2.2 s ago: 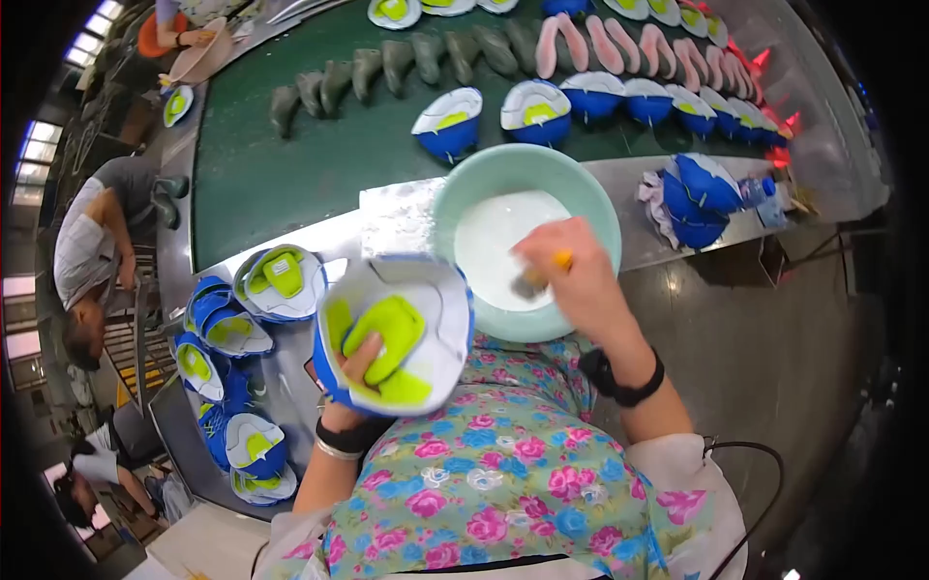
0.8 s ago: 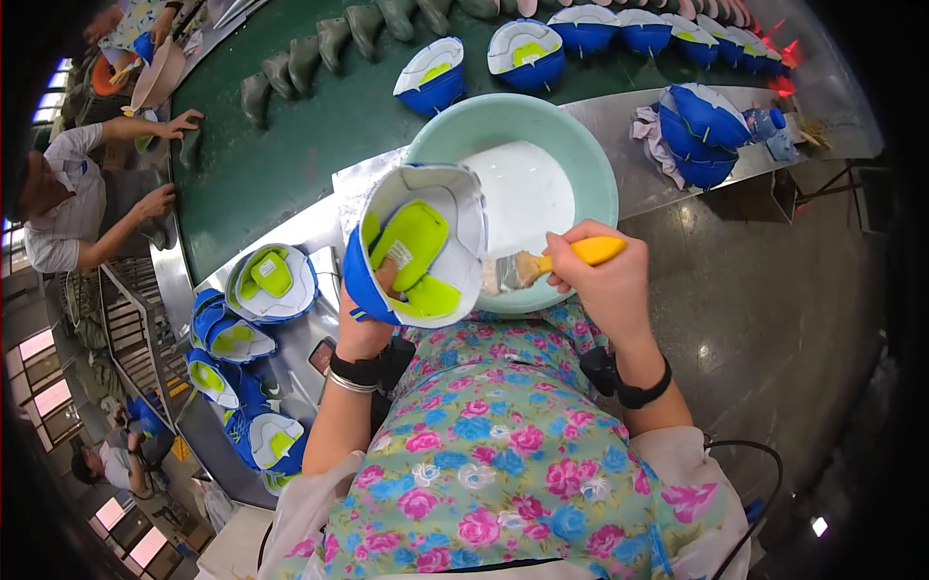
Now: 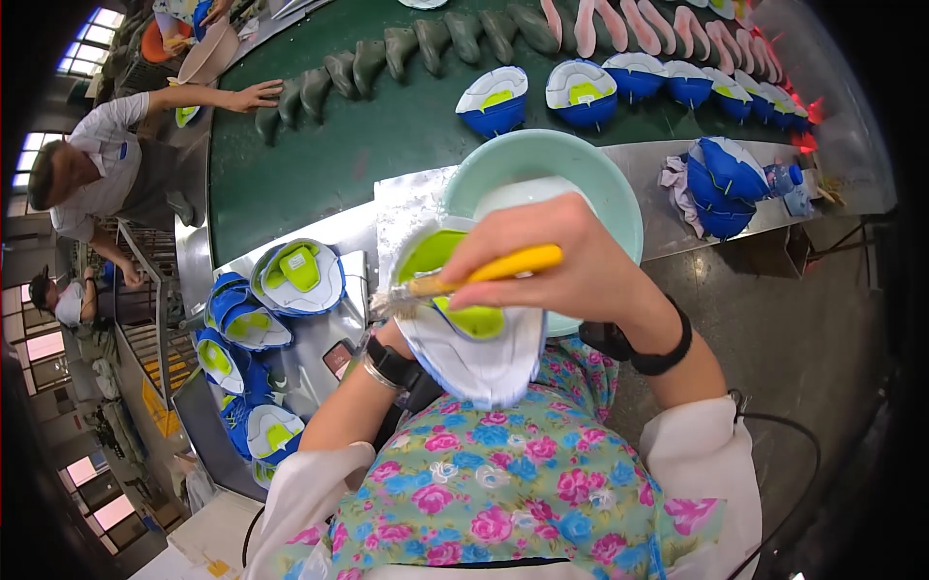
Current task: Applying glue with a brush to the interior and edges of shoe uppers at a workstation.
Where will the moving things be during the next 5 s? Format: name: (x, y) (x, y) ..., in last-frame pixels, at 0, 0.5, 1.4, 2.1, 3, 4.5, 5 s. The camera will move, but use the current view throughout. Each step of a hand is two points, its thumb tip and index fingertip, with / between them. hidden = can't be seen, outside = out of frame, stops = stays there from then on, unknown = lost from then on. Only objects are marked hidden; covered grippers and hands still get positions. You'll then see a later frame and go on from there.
yellow-handled glue brush: (464, 275) (612, 220) (551, 200) (513, 276) (519, 240) (565, 227) (559, 205)
blue shoe upper with lime lining: (467, 316) (397, 145) (508, 95) stops
blue shoe upper with lime lining: (298, 275) (298, 275) (292, 196) (441, 307) (471, 293) (454, 266) (435, 114)
left hand: (458, 284)/(471, 257) (383, 176)/(388, 161) (294, 226)/(269, 208) (429, 350)/(413, 263) (432, 300)/(436, 264) (415, 252)/(428, 244) (392, 180)/(384, 160)
right hand: (475, 295)/(468, 271) (625, 203)/(626, 208) (523, 185)/(515, 204) (486, 288)/(489, 279) (535, 247)/(531, 224) (570, 215)/(573, 219) (574, 190)/(574, 195)

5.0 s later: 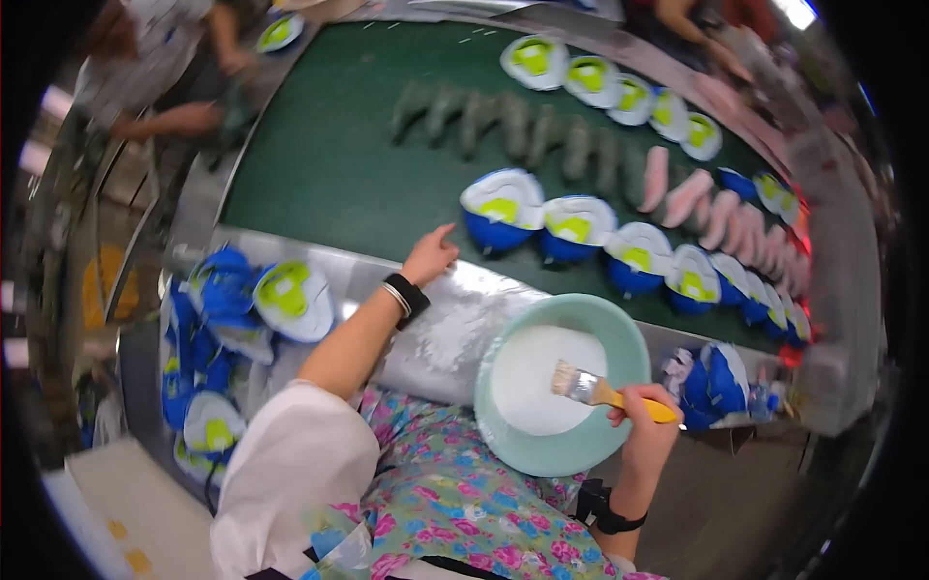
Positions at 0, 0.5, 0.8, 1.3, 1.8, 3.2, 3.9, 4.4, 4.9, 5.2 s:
yellow-handled glue brush: (613, 396) (602, 394) (533, 418) (504, 477) (582, 380) (598, 428) (591, 455) (589, 426) (601, 402) (632, 411)
blue shoe upper with lime lining: (293, 300) (342, 252) (522, 358) (485, 432) (455, 481) (530, 436) (494, 470) (483, 443) (473, 210) (507, 237)
left hand: (452, 251)/(453, 224) (308, 251)/(301, 234) (450, 331)/(442, 292) (398, 418)/(404, 388) (413, 478)/(434, 436) (456, 383)/(462, 350) (451, 401)/(470, 382) (436, 366)/(455, 357) (470, 258)/(474, 235) (256, 291)/(250, 263)
right hand: (631, 392)/(627, 394) (576, 372)/(570, 371) (481, 406)/(492, 374) (472, 483)/(466, 460) (578, 377)/(579, 378) (593, 426)/(598, 429) (580, 459)/(586, 454) (606, 412)/(604, 420) (625, 397)/(622, 403) (656, 365)/(633, 390)

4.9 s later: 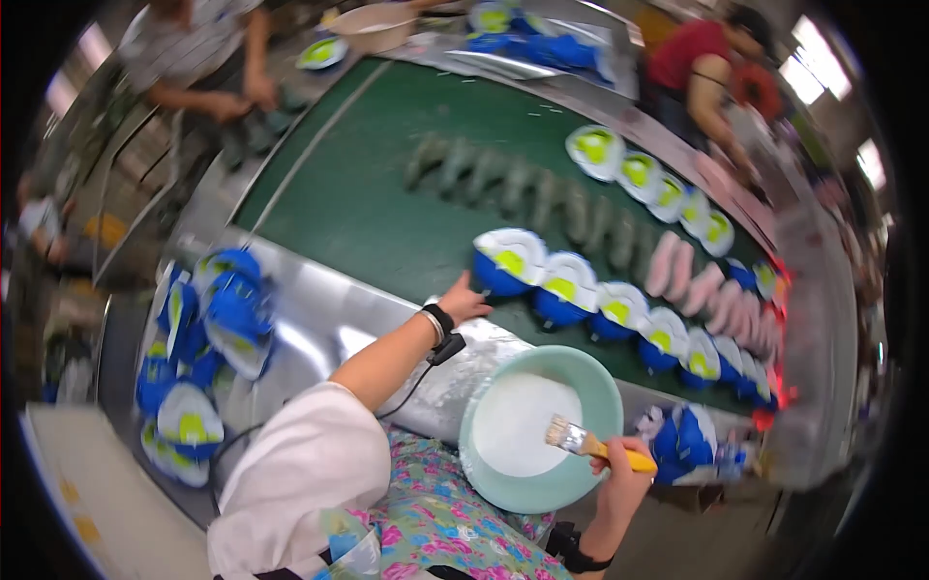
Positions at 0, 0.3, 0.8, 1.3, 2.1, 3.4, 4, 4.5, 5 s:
yellow-handled glue brush: (598, 448) (626, 456) (606, 467) (602, 467) (463, 419) (583, 439) stops
blue shoe upper with lime lining: (508, 262) (544, 299) stops
blue shoe upper with lime lining: hidden hidden hidden (256, 287) (448, 345) (420, 511) (421, 513) (427, 512) (431, 516)
blue shoe upper with lime lining: (239, 336) (239, 336) (277, 321) (323, 277) stops
left hand: (488, 305)/(495, 285) (282, 285)/(284, 256) (274, 285)/(284, 273) (304, 274)/(305, 264) (412, 320)/(434, 280) (411, 522)/(431, 471) (407, 532)/(441, 470) (415, 521)/(441, 471) (415, 517)/(447, 479)
right hand: (620, 445)/(616, 450) (652, 419)/(628, 439) (629, 433)/(606, 453) (613, 435)/(592, 454) (443, 417)/(446, 384) (580, 436)/(583, 434) stops

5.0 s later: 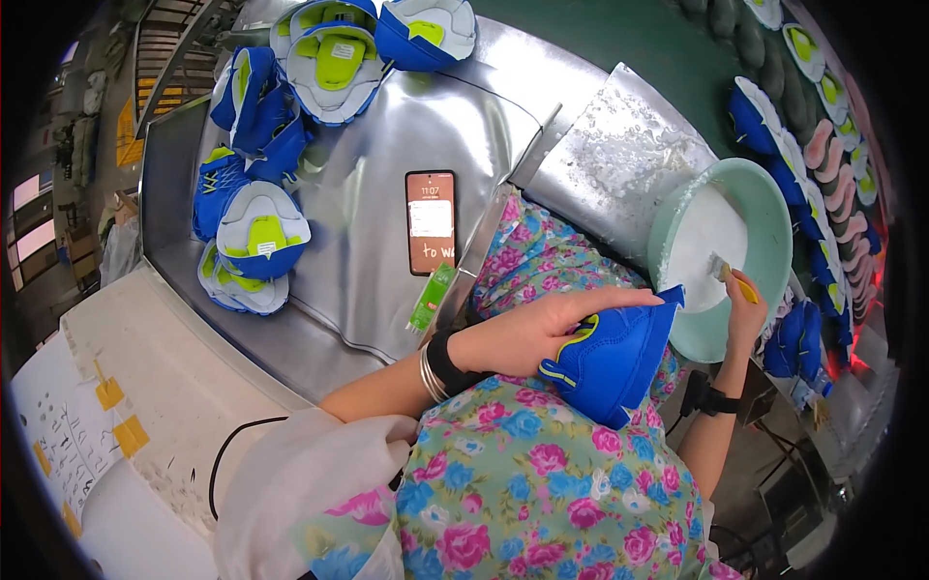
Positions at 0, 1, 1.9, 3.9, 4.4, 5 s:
yellow-handled glue brush: (734, 280) (729, 281) (772, 319) (801, 327) (799, 279) (758, 324)
blue shoe upper with lime lining: (615, 355) (634, 308) (731, 273) (770, 131) stops
blue shoe upper with lime lining: (425, 32) (425, 32) (425, 32) (425, 32) (460, 79) (826, 239)
left hand: (617, 362)/(657, 299) (585, 319)/(594, 244) (684, 230)/(694, 203) (584, 19)/outside (430, 68)/(411, 64) (693, 215)/(718, 98)
right hand: (732, 276)/(734, 272) (728, 279)/(732, 275) (774, 322)/(771, 318) (828, 328)/(811, 330) (793, 244)/(781, 244) (732, 318)/(762, 270)

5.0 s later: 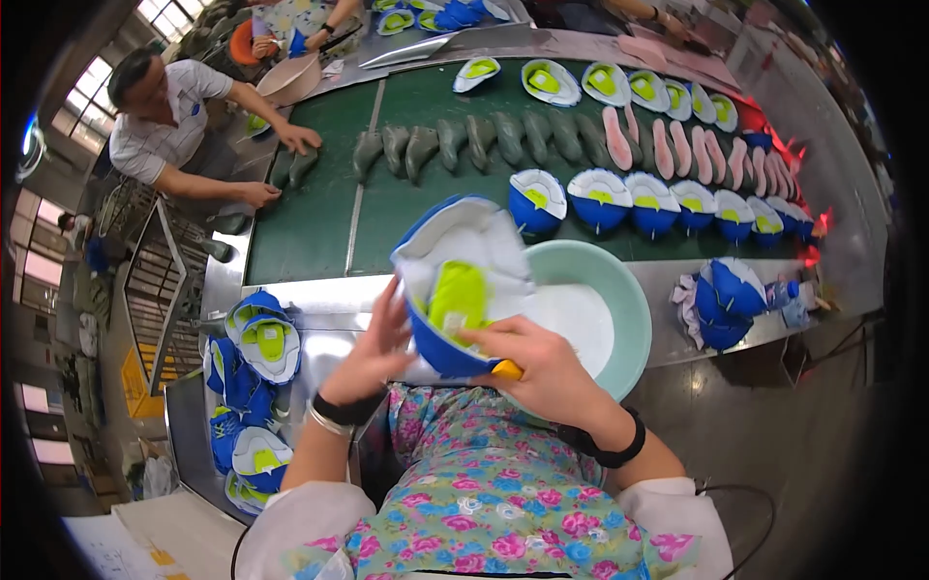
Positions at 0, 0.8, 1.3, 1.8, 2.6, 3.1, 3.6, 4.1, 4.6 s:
yellow-handled glue brush: (511, 368) (588, 333) (554, 323) (565, 392) (533, 298) (629, 329) (609, 313) (594, 321) (538, 327)
blue shoe upper with lime lining: (462, 287) (450, 400) (493, 374) (490, 330) (502, 379) (473, 204) (550, 197) stops
blue shoe upper with lime lining: (270, 347) (270, 347) (270, 347) (270, 347) (270, 347) (270, 347) (270, 347) (285, 324) (470, 265)
left hand: (414, 347)/(396, 272) (429, 404)/(428, 370) (467, 364)/(469, 333) (457, 330)/(450, 304) (484, 377)/(498, 371) (453, 221)/(455, 204) (366, 257)/(369, 238) (268, 346)/(260, 344) (439, 369)/(408, 320)
right hand: (479, 382)/(467, 341) (584, 336)/(587, 333) (561, 341)/(560, 322) (564, 381)/(572, 384) (535, 315)/(536, 303) (640, 321)/(641, 325) (619, 287)/(613, 300) (593, 278)/(585, 309) (480, 345)/(478, 313)

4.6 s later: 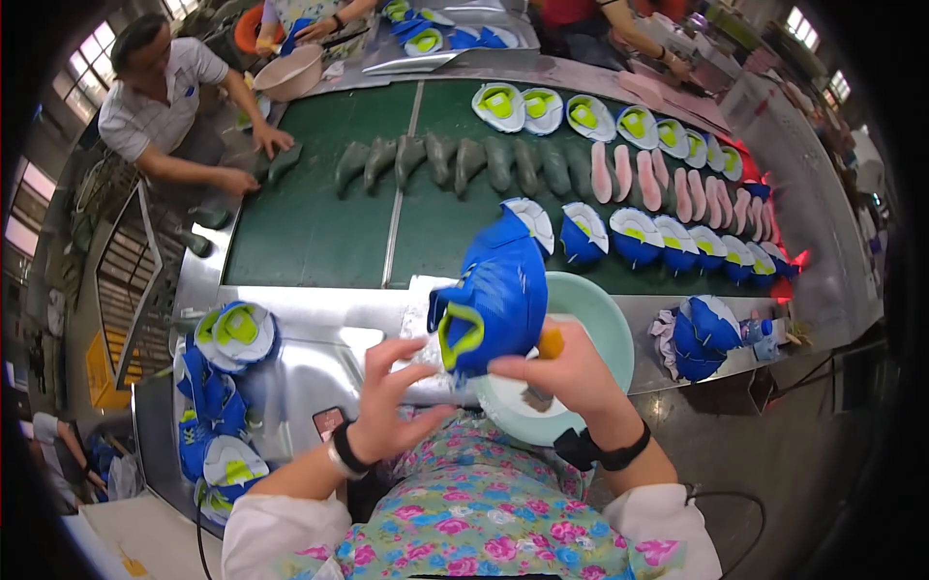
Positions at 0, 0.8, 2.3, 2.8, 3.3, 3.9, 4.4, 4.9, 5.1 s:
yellow-handled glue brush: (546, 362) (576, 358) (533, 389) (619, 364) (586, 348) (549, 319) (486, 376) (560, 349) (558, 354)
blue shoe upper with lime lining: (491, 302) (457, 426) (489, 387) (464, 291) (497, 231) stops
blue shoe upper with lime lining: (244, 333) (244, 333) (244, 333) (244, 333) (244, 333) (264, 301) (451, 303) (418, 451) (407, 444)
left hand: (439, 396)/(417, 349) (422, 443)/(427, 410) (472, 384)/(488, 378) (424, 293)/(438, 282) (354, 282)/(356, 253) (246, 302)/(240, 290) (391, 328)/(398, 290) (401, 447)/(406, 416) (380, 444)/(384, 418)
right hand: (491, 377)/(487, 345) (574, 358)/(576, 357) (541, 393)/(540, 379) (625, 351)/(623, 356) (599, 328)/(593, 339) (532, 307)/(525, 321) (441, 385)/(440, 353) (548, 342)/(550, 350) (555, 349)/(559, 351)

